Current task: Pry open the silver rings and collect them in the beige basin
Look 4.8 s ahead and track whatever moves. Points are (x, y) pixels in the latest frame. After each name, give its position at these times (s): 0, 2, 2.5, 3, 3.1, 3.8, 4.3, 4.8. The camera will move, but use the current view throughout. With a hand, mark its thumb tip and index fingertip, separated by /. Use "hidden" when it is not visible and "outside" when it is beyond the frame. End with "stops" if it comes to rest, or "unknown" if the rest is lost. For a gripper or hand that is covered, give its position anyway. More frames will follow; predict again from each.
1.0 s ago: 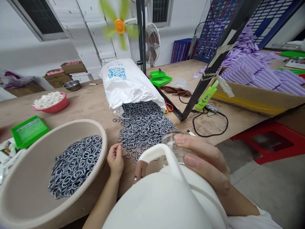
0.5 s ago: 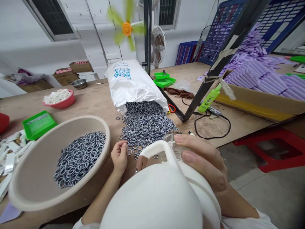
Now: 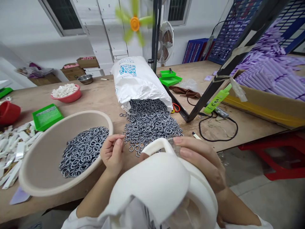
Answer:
small white-handled blade: (196, 136) hidden (200, 138) (196, 133) (187, 132) (152, 147) (152, 147) (152, 132)
handful of silver rings: hidden hidden hidden hidden (131, 148) (144, 149) (144, 152) (135, 157)
left hand: (123, 139)/(123, 137) (131, 158)/(129, 148) (127, 145)/(126, 140) (124, 142)/(125, 140) (130, 144)/(130, 142) (145, 144)/(144, 153) (146, 149)/(145, 158) (135, 152)/(138, 152)

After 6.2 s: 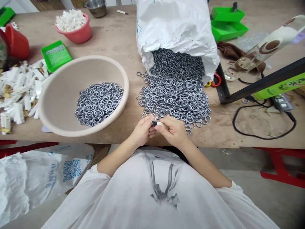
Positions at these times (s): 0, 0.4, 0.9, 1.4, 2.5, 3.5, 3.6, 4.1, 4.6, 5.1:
small white-handled blade: (157, 123) (157, 118) (156, 101) (160, 110) (157, 116) (156, 115) (159, 116) (153, 124) (162, 109) (144, 128)
handful of silver rings: (153, 124) (150, 128) (140, 127) (145, 120) (152, 125) (146, 124) (149, 124) (148, 127) (149, 132) (124, 135)
left hand: (159, 117)/(153, 126) (153, 122)/(150, 130) (144, 126)/(146, 121) (149, 112)/(149, 118) (154, 121)/(151, 131) (149, 115)/(149, 122) (151, 115)/(151, 123) (151, 113)/(148, 123) (152, 121)/(149, 131) (126, 129)/(128, 135)
right hand: (157, 122)/(159, 126) (148, 118)/(150, 121) (155, 103)/(155, 103) (152, 111)/(152, 116) (155, 116)/(158, 123) (149, 117)/(151, 113) (148, 120)/(151, 114) (151, 125)/(154, 128) (159, 110)/(162, 119) (142, 130)/(144, 126)

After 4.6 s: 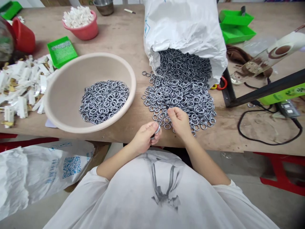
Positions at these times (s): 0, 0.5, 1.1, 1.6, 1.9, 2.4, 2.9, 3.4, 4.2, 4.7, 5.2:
small white-handled blade: (169, 109) (148, 127) (151, 125) (164, 121) (162, 123) (156, 126) (162, 116) (157, 113) (167, 119) (163, 123) (155, 124)
handful of silver rings: (156, 132) (129, 134) (132, 134) (153, 130) (152, 130) (151, 130) (152, 131) (138, 130) (154, 129) (154, 128) (148, 130)
left hand: (159, 120)/(155, 131) (131, 127)/(133, 133) (137, 126)/(136, 126) (158, 120)/(155, 129) (157, 116)/(153, 126) (155, 117)/(152, 125) (157, 120)/(153, 129) (141, 122)/(143, 121) (162, 118)/(159, 125) (159, 118)/(154, 127) (155, 121)/(151, 128)
right hand: (166, 110)/(167, 119) (146, 129)/(148, 125) (150, 128)/(151, 126) (156, 123)/(156, 120) (160, 124)/(160, 126) (153, 129)/(158, 131) (160, 117)/(163, 125) (157, 115)/(157, 115) (159, 121)/(158, 119) (159, 123)/(162, 128) (154, 122)/(161, 130)

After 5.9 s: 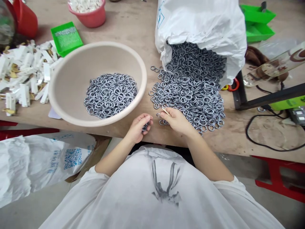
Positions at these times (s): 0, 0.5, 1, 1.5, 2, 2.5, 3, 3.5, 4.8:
small white-handled blade: (165, 111) (173, 118) (165, 125) (161, 126) (158, 125) (156, 108) (157, 106) (172, 110) (169, 116)
handful of silver rings: (145, 127) (162, 127) (159, 130) (154, 130) (152, 131) (146, 130) (146, 127) (155, 117) (160, 129)
silver ring: (159, 115) (165, 119) (163, 119) (157, 119) (155, 120) (148, 122) hidden hidden hidden
left hand: (152, 117)/(151, 120) (169, 115)/(163, 124) (166, 114)/(161, 122) (159, 114)/(156, 123) (158, 116)/(154, 123) (151, 119)/(149, 126) (151, 116)/(151, 118) (165, 113)/(162, 116) (170, 117)/(163, 126)
right hand: (159, 113)/(159, 118) (167, 118)/(165, 118) (161, 126)/(165, 128) (157, 127)/(163, 130) (154, 126)/(159, 131) (156, 109)/(158, 106) (158, 107)/(159, 107) (166, 111)/(166, 116) (166, 116)/(169, 124)

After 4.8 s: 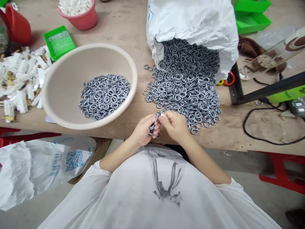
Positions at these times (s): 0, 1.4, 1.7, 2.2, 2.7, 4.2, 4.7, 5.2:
small white-handled blade: (163, 114) (171, 115) (162, 128) (162, 119) (159, 117) (164, 120) (160, 117) (165, 114)
handful of silver rings: (152, 128) (151, 135) (150, 135) (142, 134) (151, 131) (152, 133) (143, 135) (142, 130)
left hand: (161, 116)/(156, 125) (162, 121)/(157, 129) (159, 119)/(155, 126) (150, 125)/(149, 128) (159, 120)/(156, 122) (163, 123)/(158, 130) (151, 125)/(148, 131) (148, 120)/(148, 122)
right hand: (159, 115)/(163, 123) (163, 117)/(164, 121) (157, 131)/(165, 135) (158, 122)/(159, 116) (158, 118)/(155, 121) (163, 121)/(168, 127) (155, 119)/(157, 122) (157, 114)/(158, 120)

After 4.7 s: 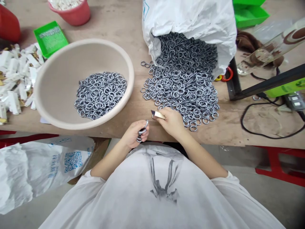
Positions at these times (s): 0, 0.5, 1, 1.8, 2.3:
small white-handled blade: (158, 114) (163, 111) (167, 116) (163, 112) (161, 118)
handful of silver rings: (142, 133) (141, 128) (152, 130) (148, 136) (137, 127)
silver ring: hidden (154, 116) (158, 120) (155, 128) hidden
left hand: (149, 122)/(147, 129) (147, 117)/(146, 120) (160, 117)/(157, 123) (156, 122)/(153, 131) (141, 118)/(142, 119)
right hand: (153, 116)/(156, 120) (155, 112)/(156, 118) (158, 117)/(156, 116) (159, 113)/(162, 122) (163, 119)/(164, 118)

